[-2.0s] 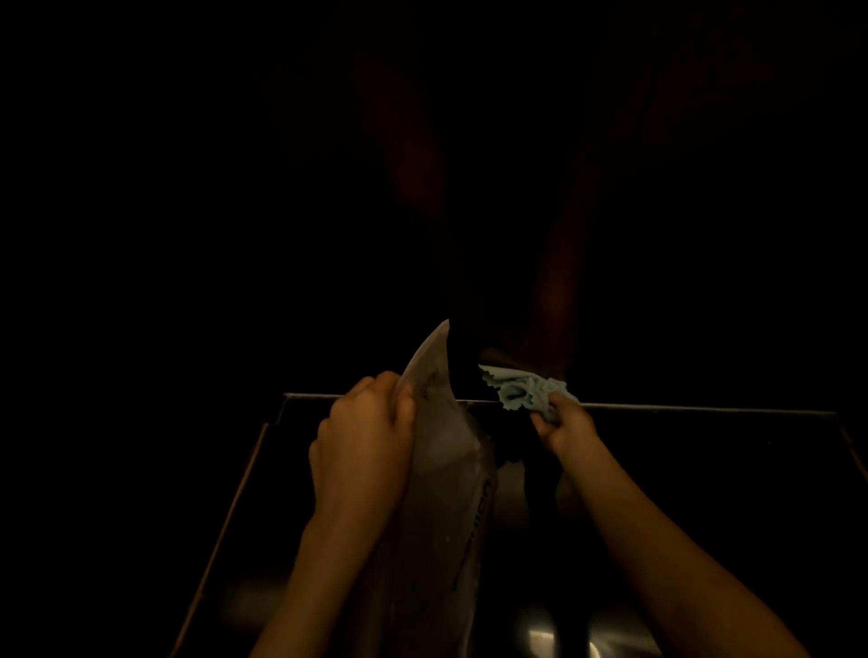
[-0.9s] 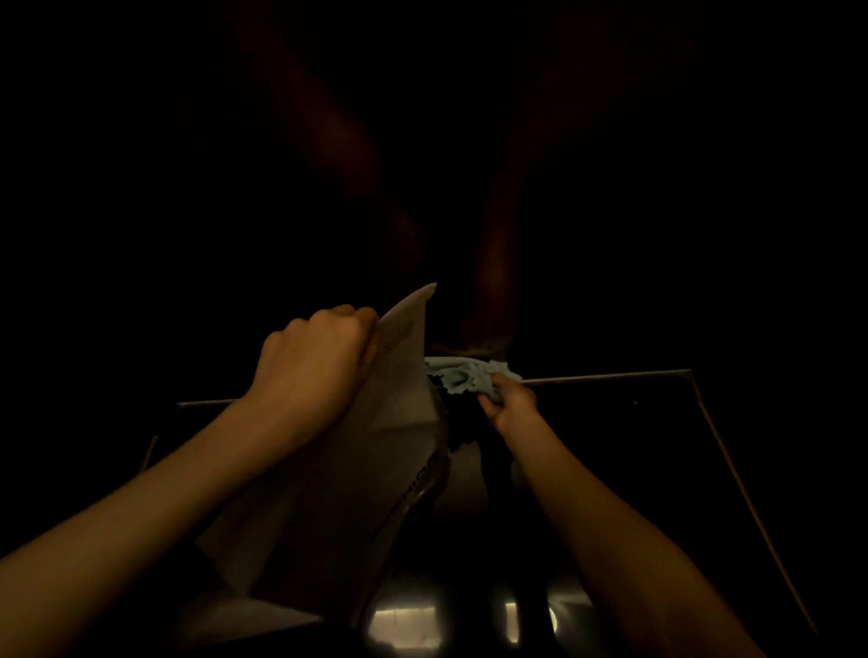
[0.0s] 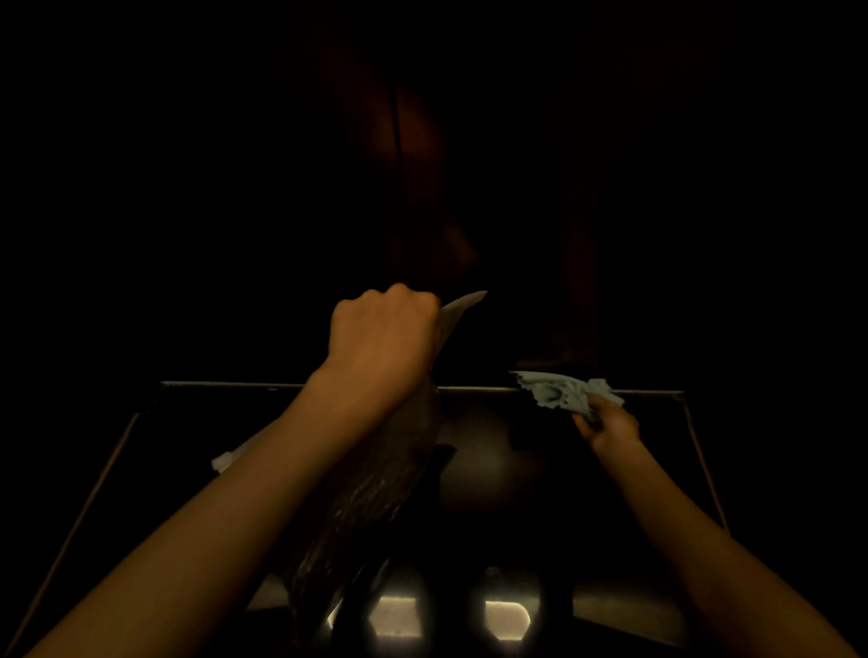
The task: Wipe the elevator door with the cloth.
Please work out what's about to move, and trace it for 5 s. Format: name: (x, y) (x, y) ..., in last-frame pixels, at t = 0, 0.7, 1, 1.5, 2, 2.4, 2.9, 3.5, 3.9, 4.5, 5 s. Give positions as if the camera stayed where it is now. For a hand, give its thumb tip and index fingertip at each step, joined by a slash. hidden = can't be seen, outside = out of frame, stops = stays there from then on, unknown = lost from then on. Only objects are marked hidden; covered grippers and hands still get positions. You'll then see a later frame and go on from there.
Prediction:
light blue cleaning cloth: (567, 392) (604, 399) (587, 397) (627, 399) (670, 380) (722, 348) outside outside (840, 251) (788, 277) outside
white plastic zip bag printed FASHION: (355, 468) (379, 479) (405, 471) (450, 448) (479, 428) (522, 419) (530, 403) (592, 383) (570, 369) (587, 365) (578, 362)
left hand: (433, 308)/(421, 310) (464, 327)/(458, 322) (483, 318)/(480, 316) (520, 304)/(515, 304) (569, 277)/(560, 276) (618, 246)/(603, 248) (667, 215)/(645, 222) (743, 143)/(711, 163) (729, 136)/(700, 155) (752, 131)/(719, 158) (749, 125)/(723, 150)
right hand: (583, 398)/(589, 396) (625, 399)/(630, 395) (607, 398)/(613, 396) (652, 399)/(658, 399) (700, 379)/(705, 384) (753, 346)/(764, 339) (838, 264)/outside outside (793, 263)/outside (802, 270)/(864, 240) outside

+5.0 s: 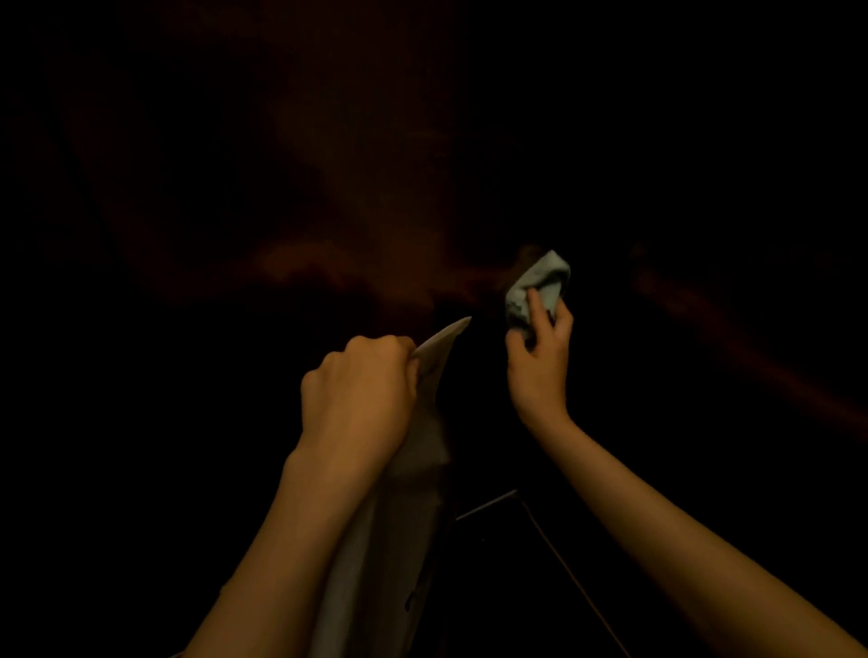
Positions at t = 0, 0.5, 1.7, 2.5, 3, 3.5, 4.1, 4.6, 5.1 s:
light blue cleaning cloth: (536, 289) (572, 237) (617, 89) outside outside outside outside outside hidden
white plastic zip bag printed FASHION: (377, 529) (388, 498) (355, 363) (399, 227) (416, 132) hidden hidden hidden hidden
left hand: (417, 340)/(417, 349) (428, 310)/(426, 326) (422, 138)/(401, 167) outside/(427, 6) outside unknown
right hand: (516, 322)/(532, 285) (558, 265)/(580, 226) (595, 110)/(630, 64) outside outside outside outside outside unknown

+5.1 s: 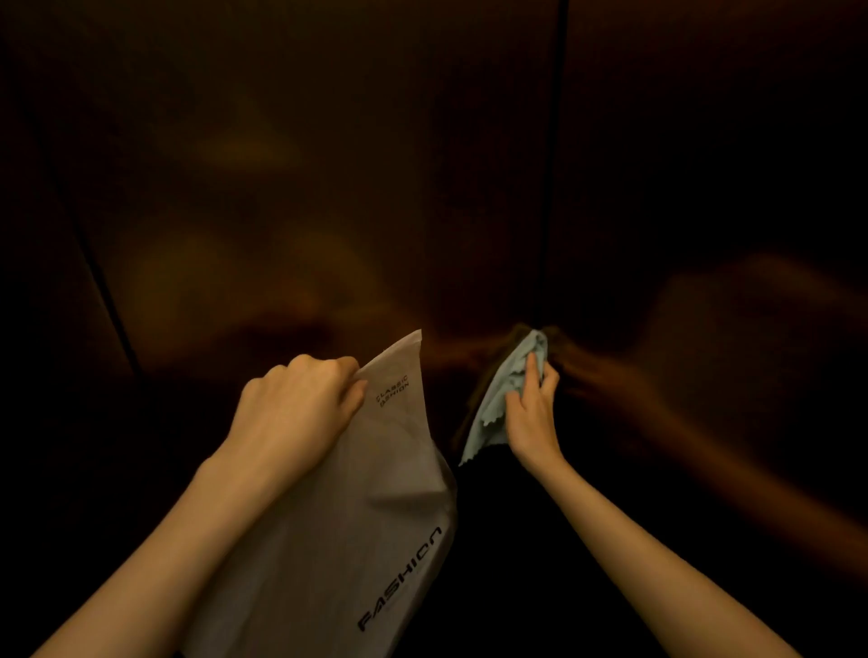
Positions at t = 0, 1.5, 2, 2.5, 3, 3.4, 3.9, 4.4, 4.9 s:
light blue cleaning cloth: (506, 391) (535, 145) outside outside outside outside outside outside outside
white plastic zip bag printed FASHION: (323, 522) (296, 314) (348, 228) (331, 118) outside outside (275, 164) (55, 225) outside
left hand: (373, 369)/(361, 383) (334, 127)/(323, 151) outside/(345, 24) outside outside outside outside/(283, 4) (113, 66)/(85, 58) outside
right hand: (510, 379)/(531, 344) (536, 173)/(541, 118) outside outside outside outside outside outside outside

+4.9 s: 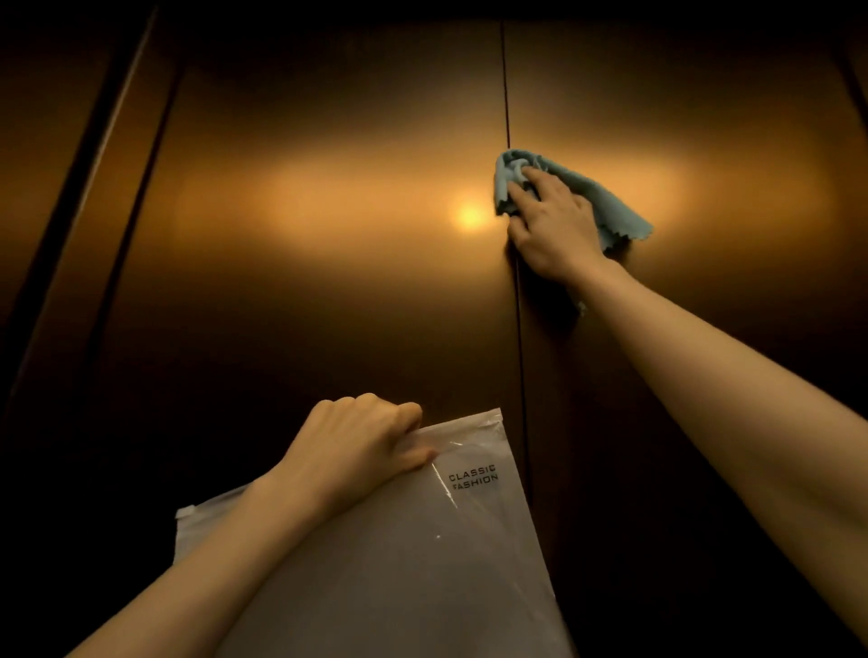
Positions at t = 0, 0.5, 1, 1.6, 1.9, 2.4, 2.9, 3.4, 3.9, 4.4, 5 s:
light blue cleaning cloth: (560, 194) (562, 184) (580, 328) (598, 559) outside outside outside outside outside outside outside
white plastic zip bag printed FASHION: (373, 570) (342, 531) (361, 643) outside outside outside outside hidden hidden hidden hidden
left hand: (443, 437)/(408, 431) (426, 412)/(393, 399) (444, 500)/(423, 508) outside outside outside outside outside outside outside outside
right hand: (513, 213)/(509, 180) (527, 204)/(518, 175) (554, 355)/(538, 312) (568, 568)/(548, 518) outside/(556, 614) outside outside outside outside outside outside

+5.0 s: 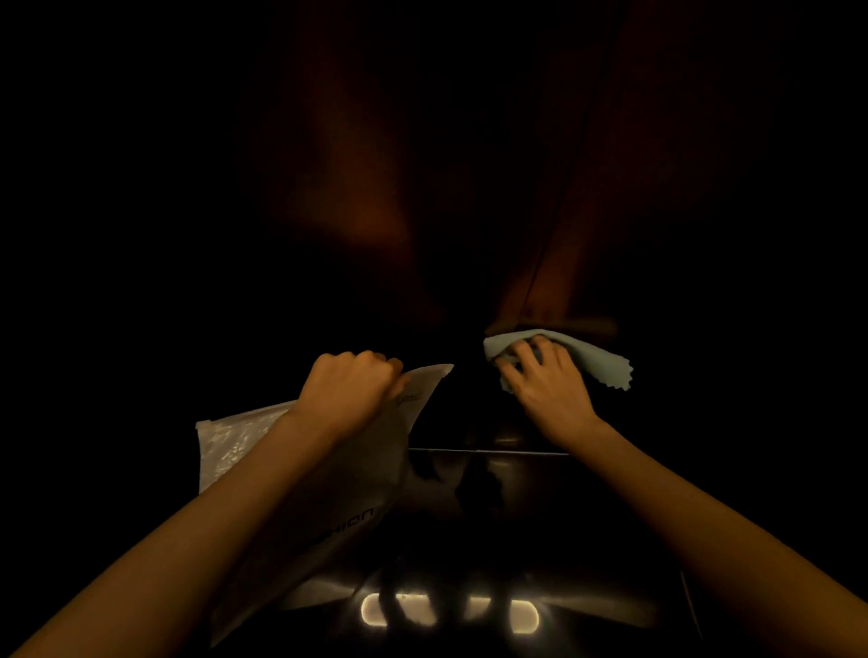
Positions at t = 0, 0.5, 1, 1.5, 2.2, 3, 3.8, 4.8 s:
light blue cleaning cloth: (556, 357) (494, 443) (497, 465) (507, 452) (460, 444) (302, 418) (281, 405) (228, 344)
white plastic zip bag printed FASHION: (309, 488) (339, 545) (338, 556) (345, 568) (309, 587) (227, 631) (215, 612) (166, 615)
left hand: (408, 364)/(394, 361) (403, 451)/(392, 445) (395, 471)/(385, 463) (397, 488)/(388, 472) (345, 493)/(338, 489) (201, 547)/(203, 552) (199, 533)/(202, 536) (125, 513)/(129, 518)
right hand: (526, 383)/(512, 357) (473, 450)/(467, 438) (497, 489)/(492, 486) (494, 465)/(485, 457) (441, 446)/(438, 434) (296, 432)/(282, 427) (275, 432)/(259, 422) (238, 374)/(210, 368)

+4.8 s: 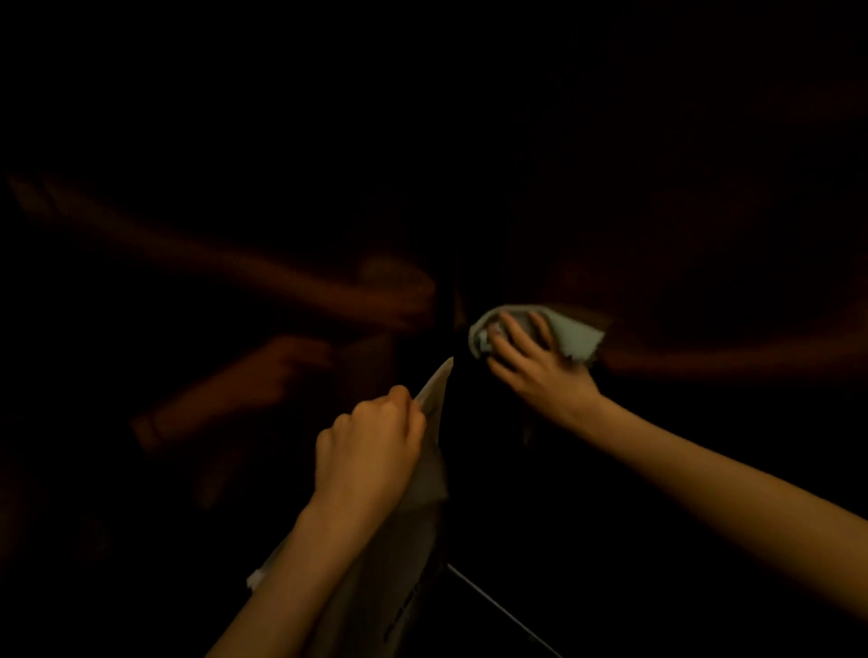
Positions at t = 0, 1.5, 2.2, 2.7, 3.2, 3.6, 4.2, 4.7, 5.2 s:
light blue cleaning cloth: (533, 334) outside outside outside outside outside outside hidden hidden
right hand: (522, 370)/(502, 349) outside outside outside outside outside outside unknown

